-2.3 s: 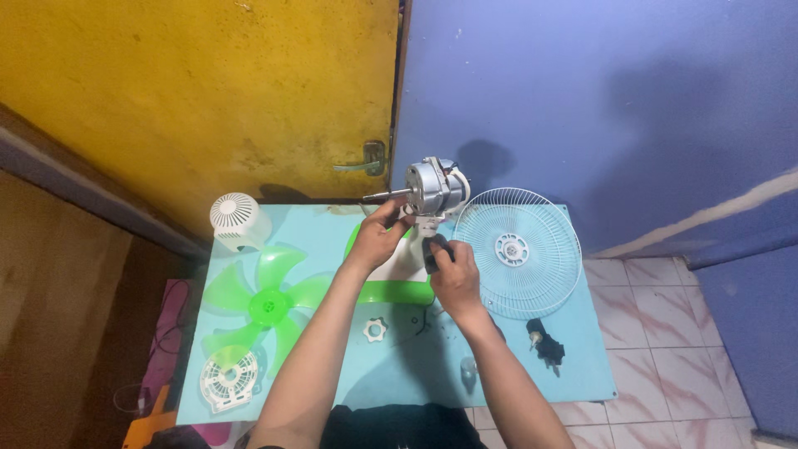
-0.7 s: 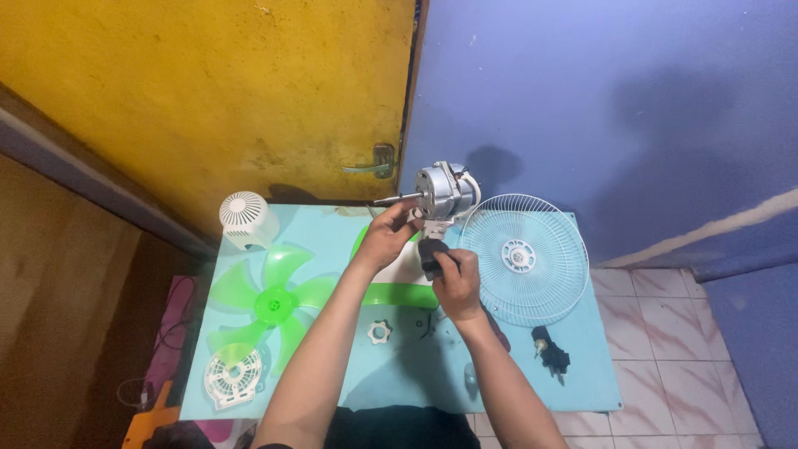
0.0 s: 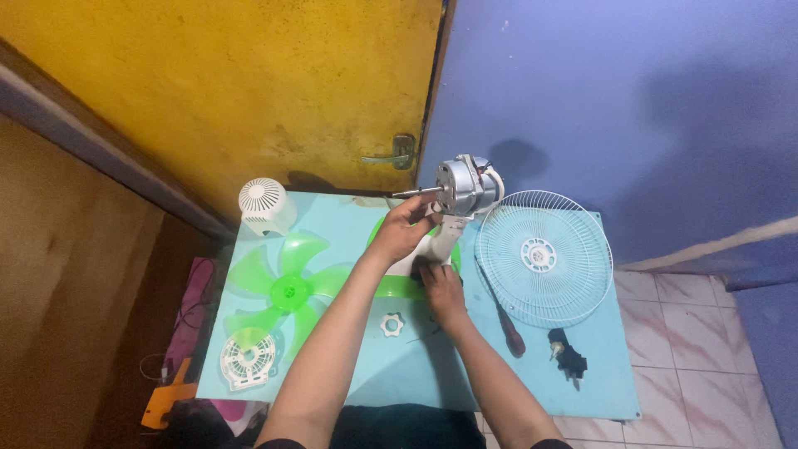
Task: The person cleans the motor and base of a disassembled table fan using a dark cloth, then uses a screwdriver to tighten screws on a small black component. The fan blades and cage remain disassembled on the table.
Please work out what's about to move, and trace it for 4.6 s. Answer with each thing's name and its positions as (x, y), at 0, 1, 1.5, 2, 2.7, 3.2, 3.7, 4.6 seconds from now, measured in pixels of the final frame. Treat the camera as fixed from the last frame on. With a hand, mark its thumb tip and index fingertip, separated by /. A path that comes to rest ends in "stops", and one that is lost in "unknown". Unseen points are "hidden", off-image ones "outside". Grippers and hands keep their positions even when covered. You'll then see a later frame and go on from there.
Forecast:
dark cloth: (425, 267) (404, 226) (411, 273) (401, 237) (392, 226) (395, 242) (398, 276) (374, 240)
left hand: (439, 218)/(439, 196) (391, 295)/(384, 265) (392, 294)/(382, 264) (393, 294)/(384, 264) (393, 294)/(384, 265) (392, 294)/(384, 263) (387, 292)/(382, 264) (375, 252)/(371, 238)
right hand: (429, 284)/(422, 266) (392, 244)/(401, 230) (419, 295)/(413, 279) (398, 260)/(406, 250) (393, 235)/(389, 225) (395, 262)/(398, 246) (409, 285)/(406, 266) (425, 268)/(443, 259)

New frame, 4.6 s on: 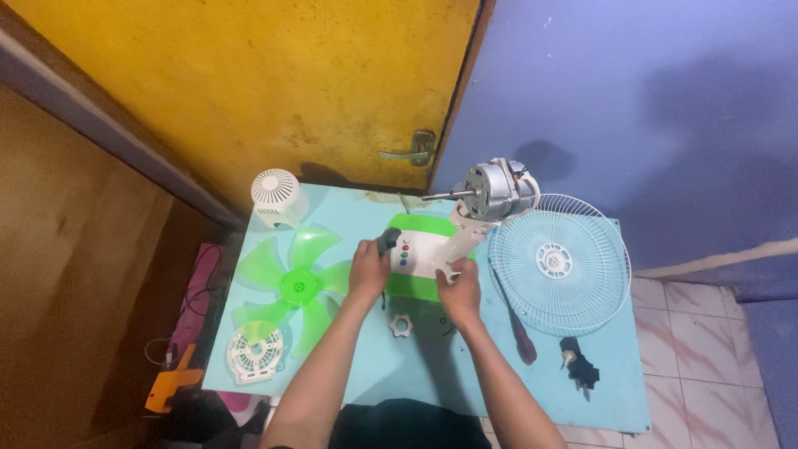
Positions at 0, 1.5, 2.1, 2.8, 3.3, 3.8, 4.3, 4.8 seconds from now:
dark cloth: (387, 242) (402, 242) (409, 237) (387, 254) (401, 283) (414, 260) (403, 276) (394, 275)
left hand: (387, 255)/(383, 240) (394, 253)/(400, 241) (415, 245)/(422, 225) (383, 266)/(378, 244) (407, 301)/(406, 272) (414, 277)/(410, 259) (395, 294)/(400, 274) (387, 294)/(390, 270)
right hand: (438, 274)/(457, 266) (438, 261)/(461, 245) stops

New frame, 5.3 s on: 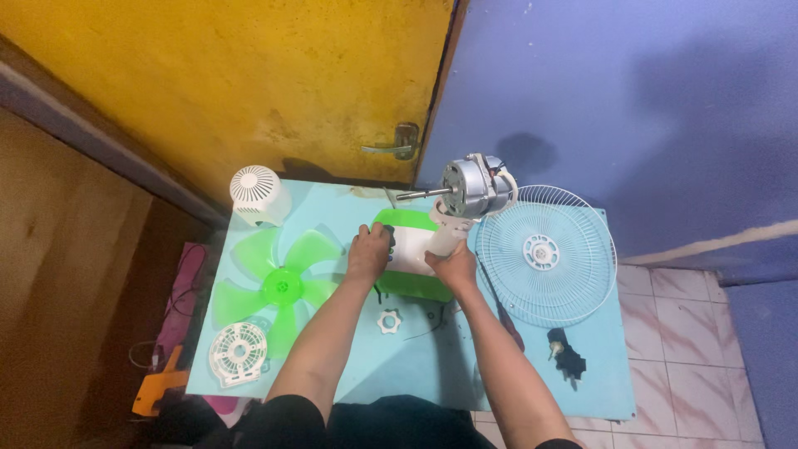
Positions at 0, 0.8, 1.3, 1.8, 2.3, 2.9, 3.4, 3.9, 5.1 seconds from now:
dark cloth: (384, 238) (381, 221) (377, 255) (421, 300) (451, 270) (448, 244) (438, 262) (441, 289) (450, 259)
left hand: (385, 254)/(385, 243) (384, 233)/(378, 215) (381, 269)/(373, 256) (413, 288)/(419, 274) (423, 266)/(418, 253) (430, 244)/(429, 222) (421, 265)/(420, 246) (432, 281)/(429, 265) (447, 226)/(436, 198)
right hand: (426, 255)/(451, 235) (424, 255)/(444, 241) (424, 256)/(451, 233) (437, 284)/(441, 274) (464, 278)/(474, 259) (444, 251)/(470, 232) (434, 267)/(455, 255) (439, 304)/(452, 285) (440, 269)/(454, 238)

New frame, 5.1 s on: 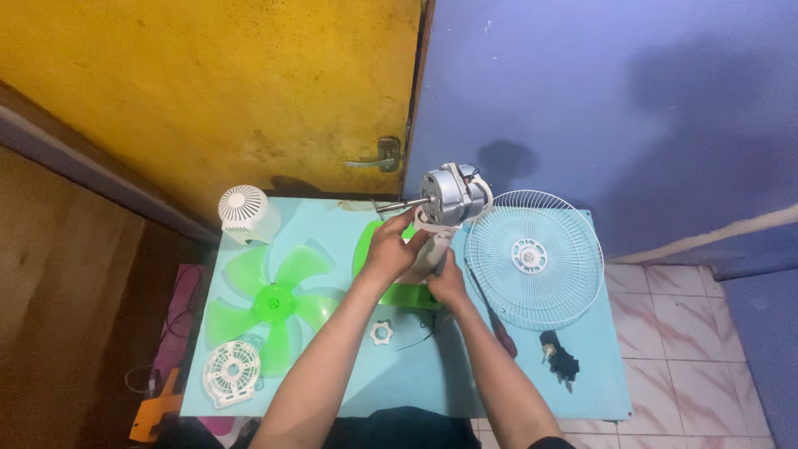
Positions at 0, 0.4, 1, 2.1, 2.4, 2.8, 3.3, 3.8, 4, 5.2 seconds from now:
dark cloth: (440, 264) (441, 254) (427, 290) (423, 249) (417, 253) (413, 257) (446, 318) (483, 365) (469, 379) (436, 382)
left hand: (430, 232)/(419, 205) (430, 229)/(420, 202) (432, 229)/(420, 200) (444, 266)/(435, 230) (426, 266)/(423, 240) (422, 268)/(413, 241) (439, 314)/(437, 295) (469, 370)/(459, 346) (454, 378)/(441, 349) (387, 255)/(382, 235)
right hand: (431, 275)/(443, 244) (425, 269)/(463, 233) (434, 304)/(434, 282) (449, 243)/(451, 231) (446, 241)/(448, 232) (445, 241)/(448, 226) (464, 308)/(456, 307) (482, 342)/(493, 329) (464, 355)/(471, 337) (439, 256)/(469, 235)

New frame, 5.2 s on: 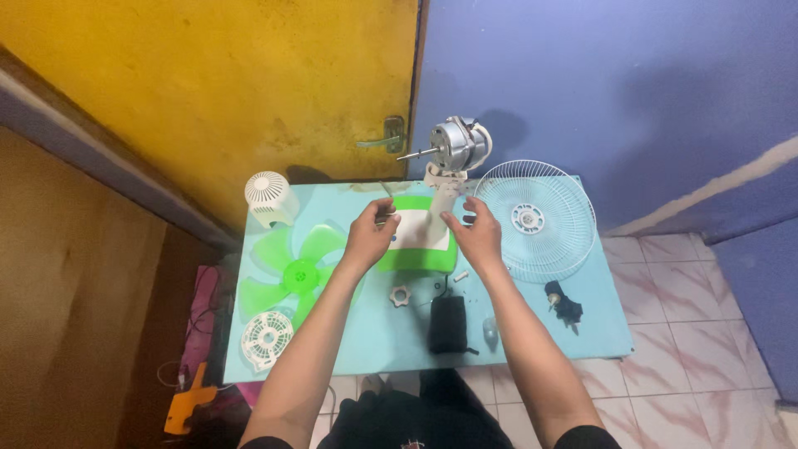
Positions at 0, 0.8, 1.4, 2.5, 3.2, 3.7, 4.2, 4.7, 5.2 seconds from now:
left hand: (396, 219)/(390, 204) (417, 163)/(421, 156) (419, 138)/(413, 152) (439, 195)/(403, 145) (429, 170)/(419, 135) (438, 181)/(436, 146) (438, 222)/(421, 197) (448, 219)/(425, 196) (441, 225)/(441, 197)
right hand: (443, 216)/(468, 198) (432, 196)/(454, 190) (449, 215)/(463, 188) (455, 218)/(464, 175) (473, 183)/(472, 181) (453, 206)/(458, 175) (446, 205)/(440, 183) (438, 205)/(437, 190) (428, 204)/(444, 187)

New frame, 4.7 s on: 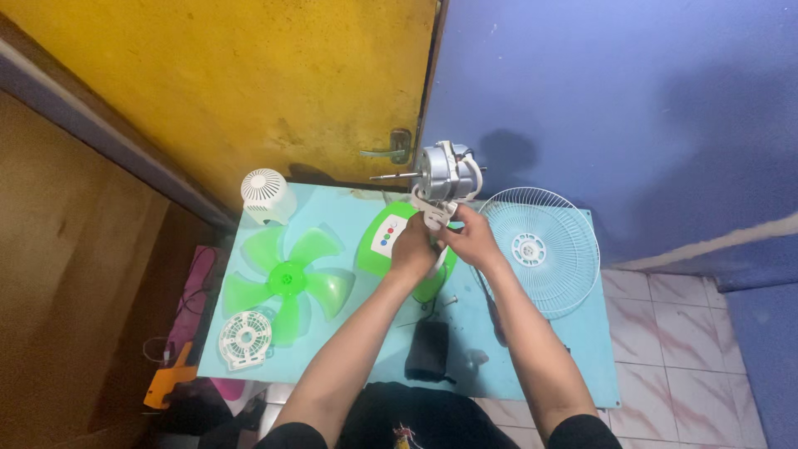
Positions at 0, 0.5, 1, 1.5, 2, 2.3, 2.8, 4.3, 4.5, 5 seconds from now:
fan body with motor and green base: (428, 228) (432, 226) (429, 229) (422, 236) (426, 237) (420, 235) (424, 233) (398, 234) stops
left hand: (443, 243)/(423, 216) (434, 250)/(438, 220) (430, 247)/(439, 227) (419, 249)/(413, 204) (427, 224)/(418, 185) (411, 206)/(410, 172) (410, 231)/(396, 190) (551, 357)/(536, 343) (572, 358)/(541, 346) (579, 355)/(537, 347)
right hand: (433, 229)/(435, 213) (421, 229)/(441, 212) (409, 233)/(433, 221) (413, 249)/(442, 227) (457, 250)/(469, 229) (473, 242)/(489, 216) (451, 246)/(469, 217) (574, 343)/(575, 335) (572, 337)/(570, 329) (551, 329)/(551, 321)

